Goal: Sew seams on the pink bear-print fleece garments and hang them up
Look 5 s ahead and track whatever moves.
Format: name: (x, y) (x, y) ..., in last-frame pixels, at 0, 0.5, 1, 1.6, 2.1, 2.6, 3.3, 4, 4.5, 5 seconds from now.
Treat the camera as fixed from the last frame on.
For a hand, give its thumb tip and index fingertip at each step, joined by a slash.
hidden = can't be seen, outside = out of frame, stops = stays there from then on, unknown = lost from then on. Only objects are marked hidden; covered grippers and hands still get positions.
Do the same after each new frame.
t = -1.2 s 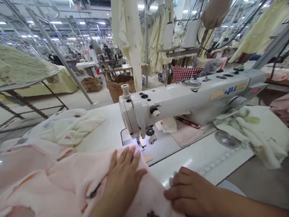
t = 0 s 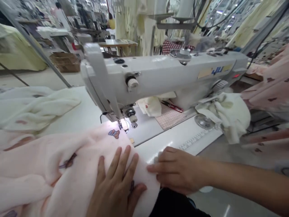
pink bear-print fleece garment: (75, 175) (55, 153) (35, 139) outside outside outside hidden (26, 205) (30, 198) (37, 194)
left hand: (140, 181)/(138, 155) (116, 142)/(116, 127) (112, 124)/(111, 117) (108, 168)/(112, 171) outside outside (111, 210)/(124, 205) (101, 145)/(108, 147) (103, 141)/(112, 143) (114, 148)/(115, 145)
right hand: (162, 184)/(160, 180) (132, 145)/(132, 146) (124, 137)/(120, 138) (147, 192)/(153, 174) outside outside outside/(126, 208) (153, 204)/(142, 206) outside (131, 166)/(129, 165)

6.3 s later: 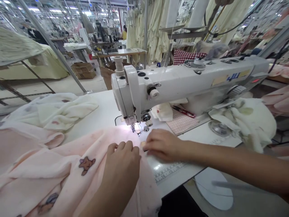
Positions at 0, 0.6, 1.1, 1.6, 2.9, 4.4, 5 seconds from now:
pink bear-print fleece garment: (79, 172) (83, 167) (84, 161) (85, 155) (69, 143) (74, 149) (74, 150)
left hand: (137, 153)/(135, 156) (135, 153)/(139, 146) (134, 144)/(138, 143) (131, 138)/(134, 136) (121, 119)/(123, 118) (127, 145)/(133, 146) (131, 150)/(135, 149)
right hand: (145, 152)/(143, 148) (148, 174)/(144, 165) (146, 168)/(144, 161) (140, 155)/(137, 150) (143, 133)/(142, 134) (139, 158)/(133, 152) (140, 148)/(140, 148)

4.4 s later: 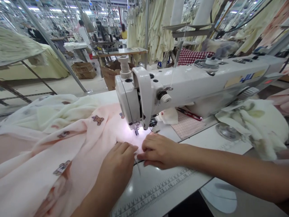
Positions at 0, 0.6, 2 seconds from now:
left hand: (131, 152)/(138, 152) (135, 156)/(140, 156) (136, 143)/(135, 138)
right hand: (144, 165)/(138, 158) (145, 155)/(145, 154) (141, 155)/(142, 150)

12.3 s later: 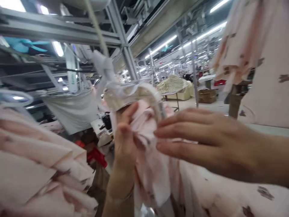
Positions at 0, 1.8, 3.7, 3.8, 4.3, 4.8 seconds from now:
pink bear-print fleece garment: (156, 160) outside outside outside outside outside

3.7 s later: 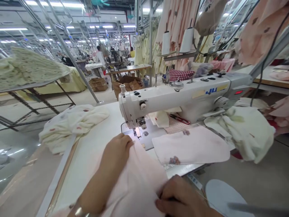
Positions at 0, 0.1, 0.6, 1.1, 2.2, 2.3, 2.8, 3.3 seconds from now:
pink bear-print fleece garment: (135, 184) (136, 177) (135, 167) (130, 167) (122, 157) (123, 157) (120, 154) (109, 149)
left hand: (130, 143)/(132, 148) (131, 138)/(134, 144) (132, 136)/(135, 139) (137, 149)/(138, 140) (142, 168)/(141, 168) (141, 170)/(141, 165) (129, 152)/(134, 144) (121, 129)/(123, 129)
right hand: (168, 214)/(165, 210) (162, 187)/(158, 190) (165, 171)/(158, 171) (165, 172)/(157, 172) (161, 168)/(157, 169) (161, 168)/(158, 169) (148, 158)/(145, 157) (139, 140)/(135, 139)

